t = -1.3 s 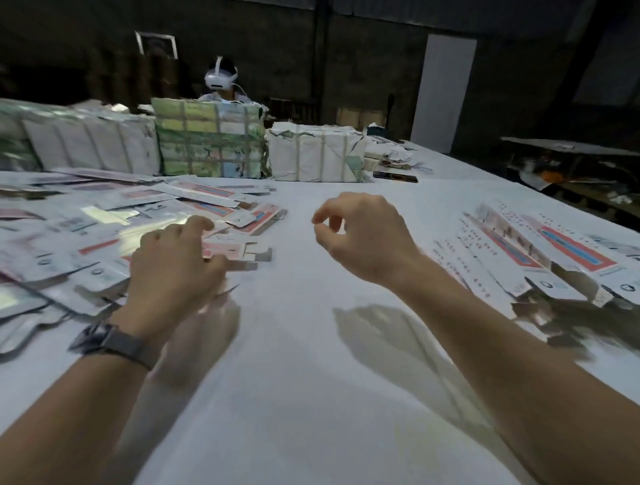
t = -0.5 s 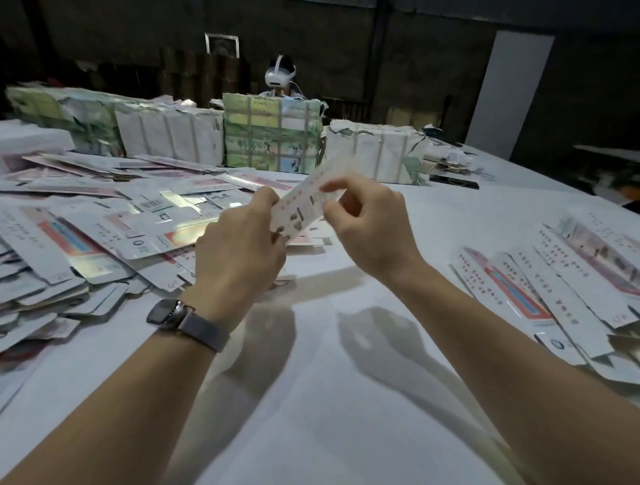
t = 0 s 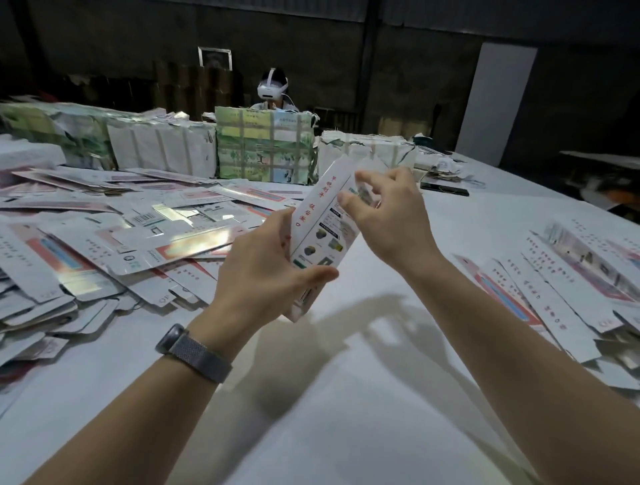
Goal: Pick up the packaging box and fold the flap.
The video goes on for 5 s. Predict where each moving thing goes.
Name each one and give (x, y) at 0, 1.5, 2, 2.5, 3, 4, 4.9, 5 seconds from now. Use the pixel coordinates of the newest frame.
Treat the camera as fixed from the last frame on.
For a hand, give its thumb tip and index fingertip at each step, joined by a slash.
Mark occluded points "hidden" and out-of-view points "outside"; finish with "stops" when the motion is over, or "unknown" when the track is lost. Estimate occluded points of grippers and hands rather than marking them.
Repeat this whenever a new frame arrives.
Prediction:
white and red toothbrush box: (322, 232) (324, 265) (331, 265) (321, 237) (331, 273) (338, 308) (328, 329) (328, 331)
left hand: (338, 270)/(306, 215) (313, 210)/(359, 243) (325, 214)/(371, 250) (363, 273)/(341, 226) (333, 222)/(321, 227) (327, 229)/(316, 189) (346, 244)/(344, 202) (349, 245)/(347, 201)
right hand: (343, 186)/(358, 165) (350, 182)/(363, 198) (362, 174)/(365, 204) (361, 156)/(369, 174) (345, 181)/(352, 148) (334, 220)/(353, 194) (345, 211)/(346, 216) (348, 209)/(349, 215)

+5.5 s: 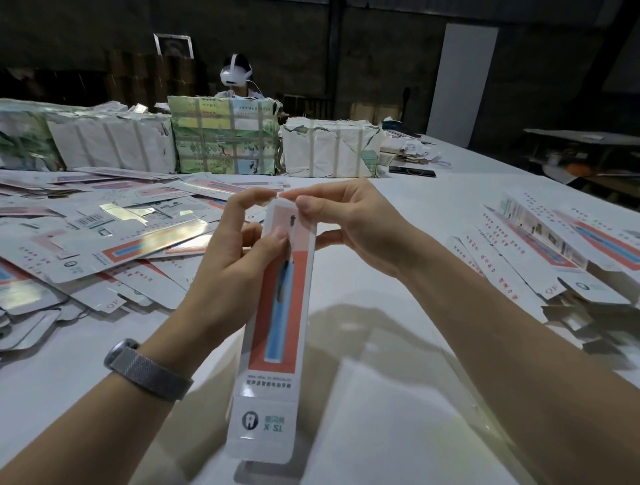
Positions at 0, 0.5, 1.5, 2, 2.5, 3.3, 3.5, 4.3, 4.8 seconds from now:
white and red toothbrush box: (277, 318) (271, 320) (568, 215) hidden hidden hidden hidden hidden hidden
white and red toothbrush box: (135, 244) (135, 244) (135, 244) (135, 244) (219, 251) (275, 269) (284, 267) (271, 262) (270, 260)
right hand: (299, 200)/(282, 200) (304, 205)/(280, 199) (532, 180)/(558, 154) (352, 164)/(350, 166) (255, 240)/(253, 247) (284, 206)/(281, 214) (284, 207)/(280, 215) (284, 184)/(283, 147) (301, 180)/(290, 146)

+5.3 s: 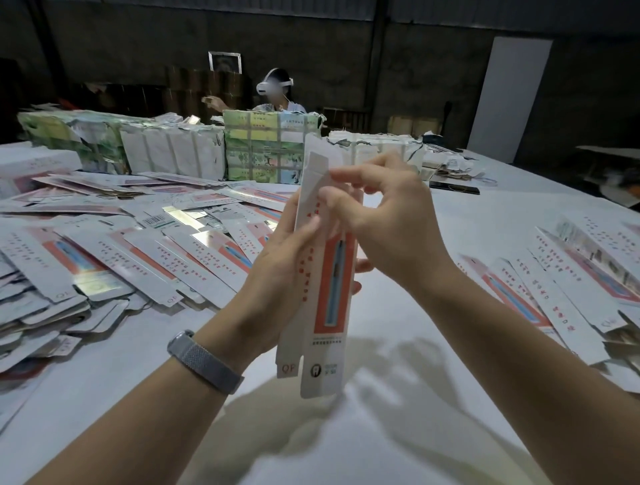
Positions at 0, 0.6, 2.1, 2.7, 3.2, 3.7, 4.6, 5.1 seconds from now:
white and red toothbrush box: (322, 275) (339, 286) (336, 316) (328, 327) (327, 335) (329, 336) hidden hidden
left hand: (326, 218)/(338, 186) (331, 210)/(378, 256) (325, 221)/(324, 183) (325, 240)/(331, 204) (330, 245)/(337, 189) (327, 247)/(338, 189) unknown
right hand: (327, 180)/(328, 167) (346, 175)/(349, 202) (333, 200)/(340, 197) (343, 190)/(336, 204) (345, 209)/(336, 209) (354, 190)/(337, 203) unknown

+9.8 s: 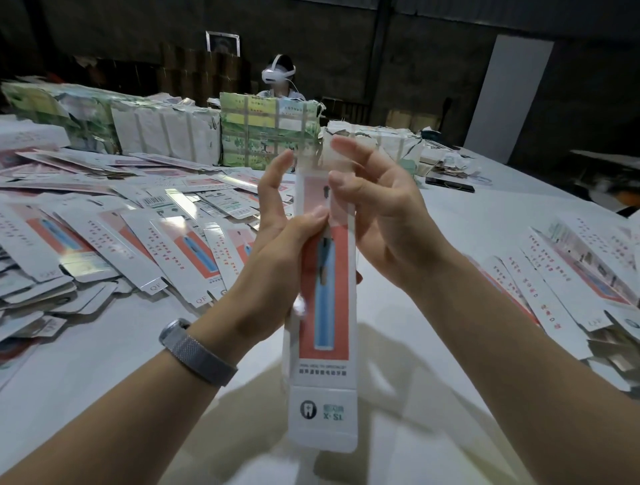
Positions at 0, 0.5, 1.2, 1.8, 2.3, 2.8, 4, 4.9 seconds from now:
white and red toothbrush box: (324, 300) (317, 314) (328, 322) (407, 284) outside outside hidden hidden
white and red toothbrush box: (233, 250) (233, 250) (233, 250) (233, 250) hidden hidden (274, 275) (319, 257)
left hand: (320, 206)/(301, 148) (329, 214)/(327, 169) (338, 224)/(339, 183) (345, 213)/(333, 155) unknown
right hand: (328, 182)/(326, 145) (334, 183)/(325, 180) (359, 178)/(351, 194) (306, 204)/(328, 146) (634, 232)/(628, 231) (452, 207)/(444, 208) (327, 225)/(319, 230) (336, 163)/(337, 147)

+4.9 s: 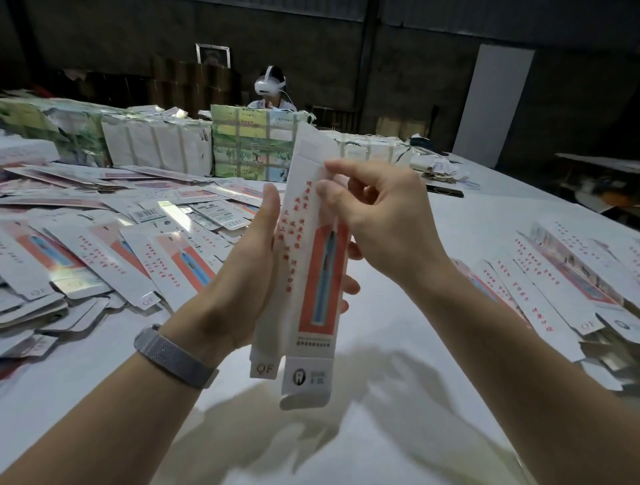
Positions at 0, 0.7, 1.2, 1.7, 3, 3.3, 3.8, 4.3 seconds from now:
white and red toothbrush box: (308, 270) (307, 263) (320, 273) (320, 291) (319, 331) (313, 335) (321, 337) (326, 319)
left hand: (279, 190)/(346, 233) (345, 266)/(335, 211) (317, 227)/(284, 162) (301, 227)/(294, 182) (313, 246)/(323, 200) (312, 257)/(327, 201) (315, 255)/(333, 211) (312, 248)/(316, 205)
right hand: (324, 175)/(326, 159) (343, 151)/(347, 152) (318, 182)/(318, 151) (322, 204)/(320, 184) (326, 214)/(314, 207) (329, 208)/(320, 208) (342, 201)/(324, 215) (333, 204)/(318, 192)

